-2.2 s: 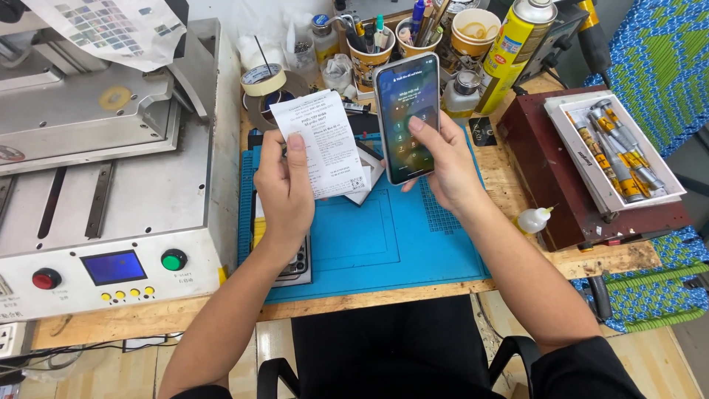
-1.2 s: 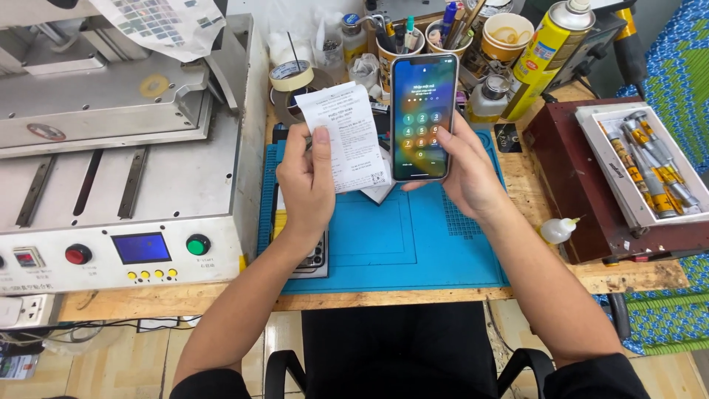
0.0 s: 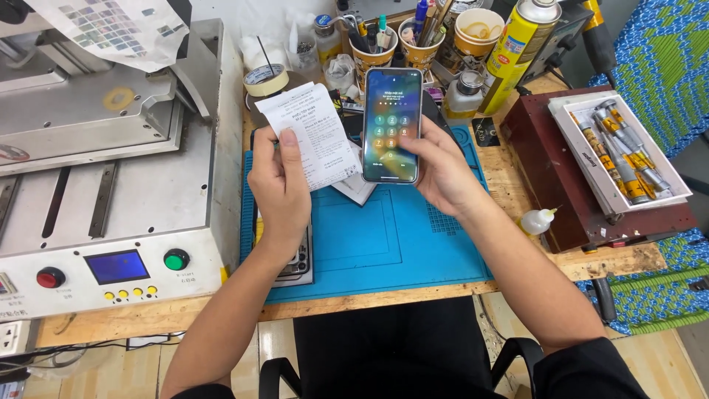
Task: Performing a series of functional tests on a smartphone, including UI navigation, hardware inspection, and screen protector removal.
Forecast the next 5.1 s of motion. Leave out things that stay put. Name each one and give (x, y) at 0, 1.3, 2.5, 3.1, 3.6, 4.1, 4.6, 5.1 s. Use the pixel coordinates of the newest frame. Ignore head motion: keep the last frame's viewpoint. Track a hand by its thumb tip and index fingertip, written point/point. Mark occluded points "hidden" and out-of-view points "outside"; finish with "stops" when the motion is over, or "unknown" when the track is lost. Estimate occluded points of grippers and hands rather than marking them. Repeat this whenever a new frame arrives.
smartphone in a clear case: (391, 125) (394, 116) (375, 147) (366, 141) (364, 139) (371, 144) (368, 148) (354, 155)
white paper receipt: (310, 136) (335, 162) (309, 183) stops
left hand: (288, 137)/(297, 132) (331, 159)/(319, 161) (390, 208)/(346, 139) (384, 200)/(337, 131) (387, 204)/(338, 135) (386, 206)/(346, 139) (391, 209)/(347, 134) (307, 150)/(345, 136)
right hand: (401, 132)/(386, 112) (395, 169)/(394, 99) (385, 158)/(379, 125) (377, 198)/(370, 123) (382, 165)/(369, 123) (391, 151)/(391, 105) (393, 146)/(383, 109) (379, 166)/(370, 117)

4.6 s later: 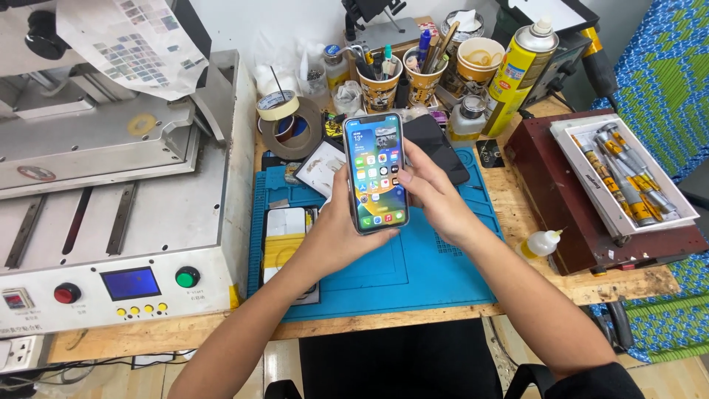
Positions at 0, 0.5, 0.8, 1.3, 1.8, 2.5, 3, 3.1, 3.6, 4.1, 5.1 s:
smartphone in a clear case: (377, 172) (363, 178) (360, 180) (366, 186) (370, 188) (370, 189) (372, 189) (372, 189) (372, 190) (383, 198) (369, 188)
left hand: (398, 230)/(356, 158) (318, 173)/(354, 160) (323, 178)/(359, 165) (331, 185)/(361, 166) (334, 187)/(358, 167) (333, 187)/(361, 168) (335, 189)/(361, 170) (336, 189)/(362, 169) (338, 190)/(362, 169) (348, 193)/(372, 174) (332, 187)/(356, 166)
right hand: (400, 169)/(391, 134) (387, 189)/(378, 142) (383, 201)/(375, 160) (378, 228)/(358, 186) (368, 221)/(351, 185) (368, 221)/(353, 187) (370, 216)/(355, 183) (375, 210)/(359, 175) (385, 200)/(369, 162) (375, 206)/(365, 163) (368, 222)/(354, 187)

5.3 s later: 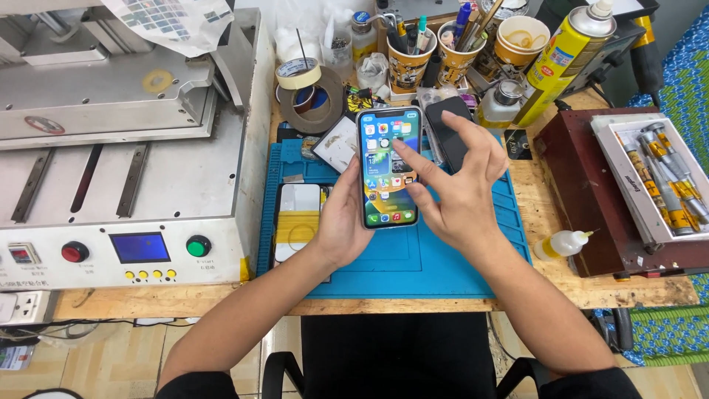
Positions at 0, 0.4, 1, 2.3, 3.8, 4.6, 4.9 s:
smartphone in a clear case: (389, 167) (367, 148) (358, 145) (371, 156) stops
left hand: (351, 163)/(379, 145) (328, 150)/(359, 132) (322, 140)/(358, 121) (334, 153)/(362, 133) (334, 152)/(367, 136) stops
right hand: (404, 190)/(390, 149) (383, 218)/(372, 184) (378, 242)/(367, 207) (401, 196)/(389, 155) (388, 234)/(377, 196) (404, 235)/(385, 193) (417, 230)/(397, 180)

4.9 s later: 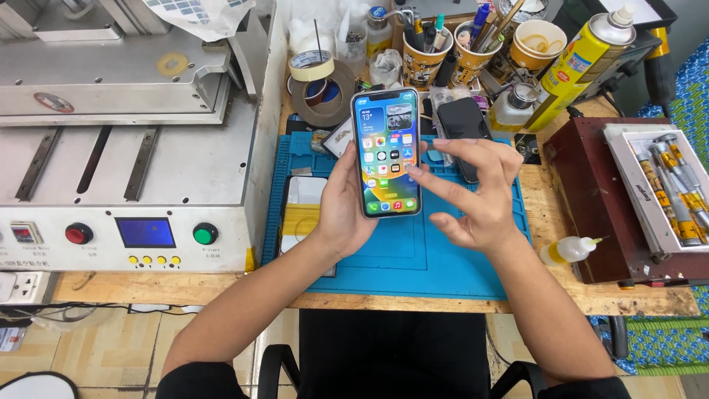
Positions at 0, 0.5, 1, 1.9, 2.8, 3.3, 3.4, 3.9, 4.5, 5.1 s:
smartphone in a clear case: (387, 153) (394, 156) (401, 162) (405, 165) (395, 158) stops
left hand: (353, 143)/(387, 127) (356, 150)/(388, 136) (366, 153)/(397, 140) (369, 156)/(401, 141) (363, 147)/(400, 131) stops
right hand: (431, 225)/(412, 175) (409, 228)/(396, 184) (441, 180)/(447, 152) (434, 218)/(431, 196) (427, 239)/(422, 220) (405, 258)/(403, 230) (407, 259)/(403, 230) (418, 259)/(412, 234) (427, 234)/(418, 217) (418, 254)/(414, 237)

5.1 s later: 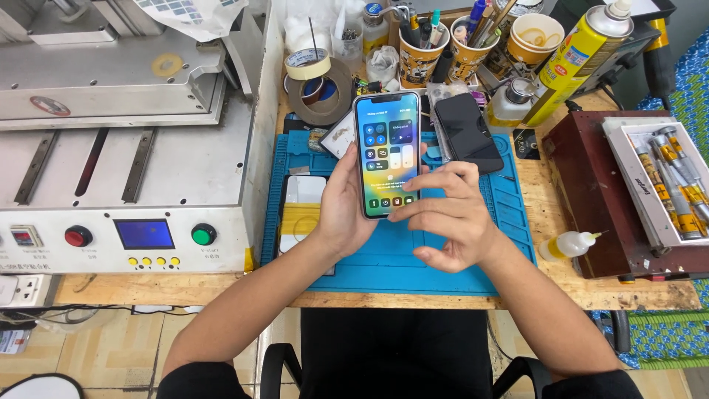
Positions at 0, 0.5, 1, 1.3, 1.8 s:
smartphone in a clear case: (388, 155) (392, 158) (398, 160) (399, 163) (420, 180)
left hand: (355, 142)/(394, 130) (354, 149)/(386, 137) (362, 154)/(390, 139) (367, 152)/(397, 135) (389, 166)/(417, 150)
right hand: (413, 252)/(411, 235) (433, 168)/(451, 107) (416, 195)/(441, 104) (421, 182)/(440, 104) (436, 160)/(448, 112)

